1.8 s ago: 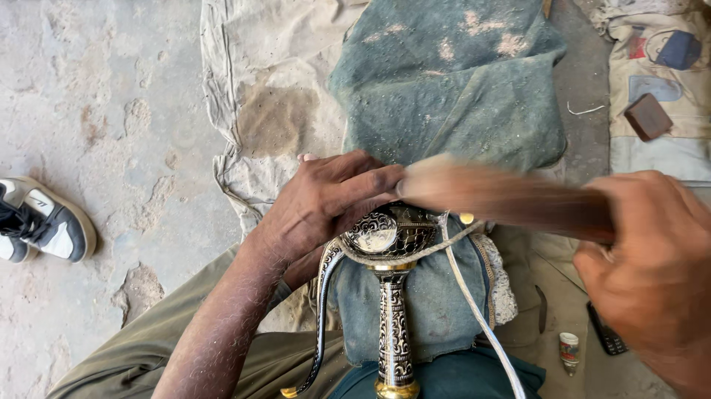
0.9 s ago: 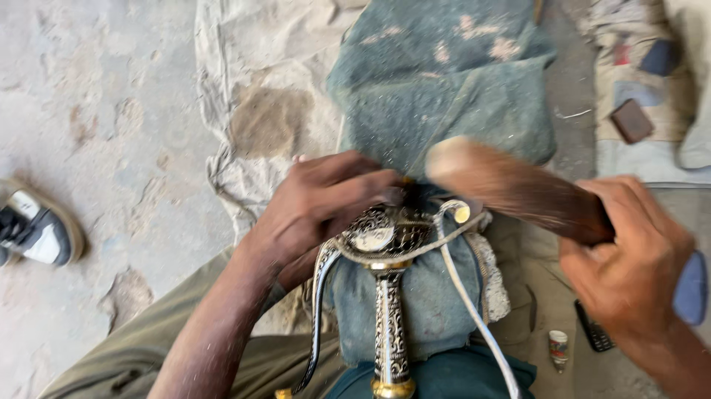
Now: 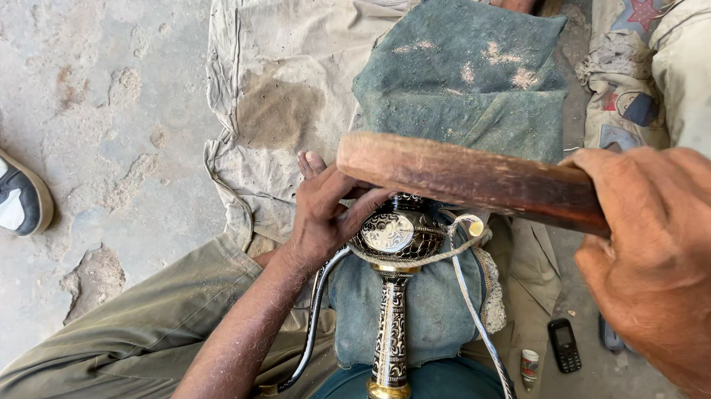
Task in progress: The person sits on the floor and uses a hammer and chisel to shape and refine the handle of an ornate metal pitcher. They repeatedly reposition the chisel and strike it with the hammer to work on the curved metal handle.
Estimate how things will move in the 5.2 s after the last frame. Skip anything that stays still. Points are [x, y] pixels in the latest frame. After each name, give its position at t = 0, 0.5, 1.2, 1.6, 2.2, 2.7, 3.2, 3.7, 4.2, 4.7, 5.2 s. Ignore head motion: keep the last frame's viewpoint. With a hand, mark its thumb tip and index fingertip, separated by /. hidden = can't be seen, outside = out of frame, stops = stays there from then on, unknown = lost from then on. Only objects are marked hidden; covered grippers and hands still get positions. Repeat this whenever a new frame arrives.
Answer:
wooden mallet stick: [489, 184] [489, 179] [494, 188] [502, 204] [522, 200] [515, 206] [541, 205] [694, 187] [663, 352] [626, 321] [561, 288]
small metal chisel: [369, 173] [376, 179] hidden hidden [386, 186] [389, 189] [391, 191] [397, 190] [320, 131] [483, 192] [486, 210]
left hand: [385, 194]/[373, 175] [391, 196]/[376, 177] [387, 202]/[388, 181] [388, 202]/[392, 179] [388, 206]/[392, 182] [388, 205]/[391, 183] [386, 207]/[395, 177] [387, 205]/[396, 176] [358, 154]/[346, 141] [469, 193]/[489, 183] [472, 196]/[493, 195]
right hand: [598, 234]/[578, 161] [600, 235]/[585, 150] [583, 250]/[577, 176] [590, 249]/[593, 189] [599, 241]/[615, 194] [589, 257]/[603, 209] [596, 255]/[619, 214] [599, 231]/[625, 215] [560, 300]/[601, 277] [547, 339]/[571, 307] [505, 352]/[512, 315]

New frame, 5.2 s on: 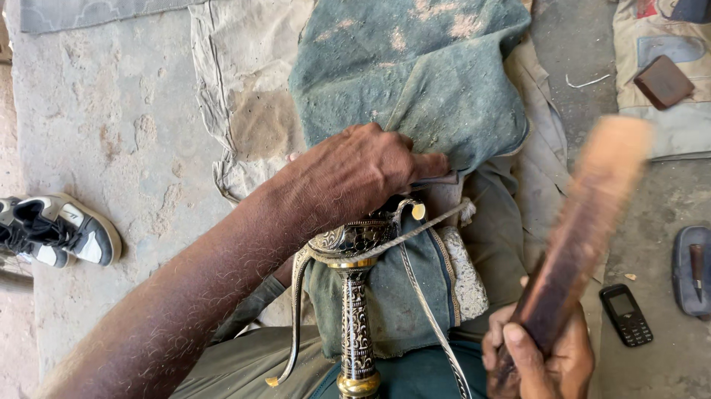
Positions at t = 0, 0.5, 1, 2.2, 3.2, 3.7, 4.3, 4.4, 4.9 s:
wooden mallet stick: [572, 249] [610, 268] [559, 245] [517, 235] [640, 261] [518, 199] [645, 237] [498, 209] [483, 191]
small metal chisel: [435, 178] [432, 176] [409, 168] [391, 188] [369, 180] [352, 172] [345, 182] [336, 188] [331, 182]
left hand: [412, 167]/[445, 160] [403, 160]/[444, 150] [397, 184]/[418, 159] [369, 198]/[400, 166] [350, 198]/[372, 160] [339, 195]/[355, 158] [331, 199]/[346, 161] [328, 201]/[342, 164] [321, 197]/[329, 170]
right hand: [505, 329]/[518, 287] [503, 319]/[512, 273] [530, 324]/[535, 281] [492, 336]/[526, 279] [542, 264]/[580, 224] [569, 257]/[578, 185] [541, 240]/[558, 179] [563, 243]/[565, 183] [539, 230]/[550, 183]

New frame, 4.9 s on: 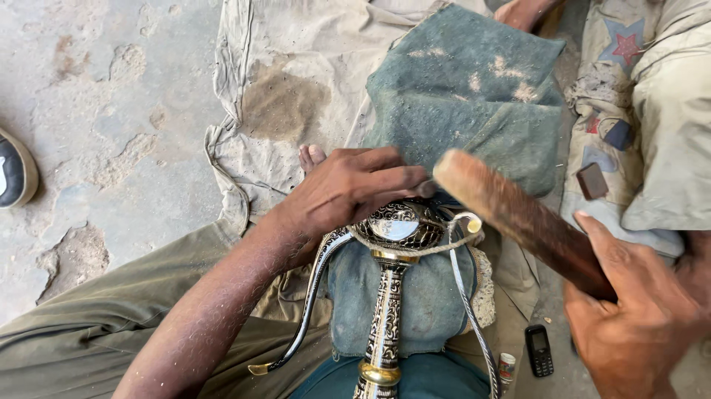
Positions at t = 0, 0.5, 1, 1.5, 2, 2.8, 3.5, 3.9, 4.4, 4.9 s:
wooden mallet stick: [531, 227] [606, 375] [588, 366] [586, 363] [588, 330] [507, 290] [529, 285] [519, 292] [547, 293] [591, 316]
small metal chisel: [424, 188] [342, 252] [392, 271] [422, 205] [436, 271] [450, 270] [449, 269] [450, 272] stops
ornate metal pitcher: [393, 257] [393, 257] [392, 268] [396, 267] [397, 275] stops
thin beige rope: [414, 253] [414, 253] [410, 252] [426, 211] [401, 202] stops
left hand: [409, 198]/[426, 178] [357, 273]/[349, 248] [362, 288]/[389, 254] [389, 212]/[416, 193] [429, 291]/[434, 266] [430, 292]/[450, 259] [425, 290]/[450, 255] [424, 293]/[450, 260] stops
right hand: [567, 264]/[592, 232] [503, 308]/[528, 310] [501, 313]/[531, 313] [494, 313]/[526, 309] [511, 355]/[538, 326] [541, 342]/[558, 306] [531, 341]/[549, 304] [524, 343]/[546, 306] [520, 340]/[544, 314] [523, 338]/[545, 324]

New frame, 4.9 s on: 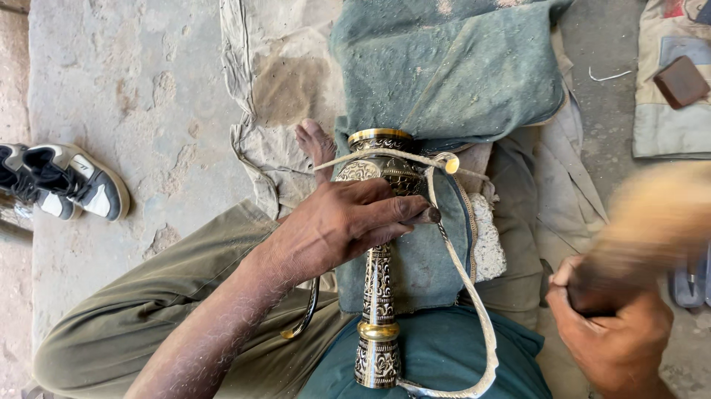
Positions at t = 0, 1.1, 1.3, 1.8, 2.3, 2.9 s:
wooden mallet stick: [644, 242] [539, 252] [634, 233] [701, 225] [569, 184] [534, 177]
small metal chisel: [428, 215] [432, 222] [390, 211] [362, 202] [384, 201] [380, 202]
left hand: [403, 236]/[427, 199] [406, 240]/[432, 207] [385, 234]/[394, 194] [379, 222]/[365, 201] [382, 228]/[377, 193] [383, 228]/[377, 194]
right hand: [556, 278]/[582, 259] [575, 291]/[596, 257] [562, 281]/[583, 257] [615, 253]/[647, 223] [639, 222]/[630, 181] [610, 236]/[594, 173]

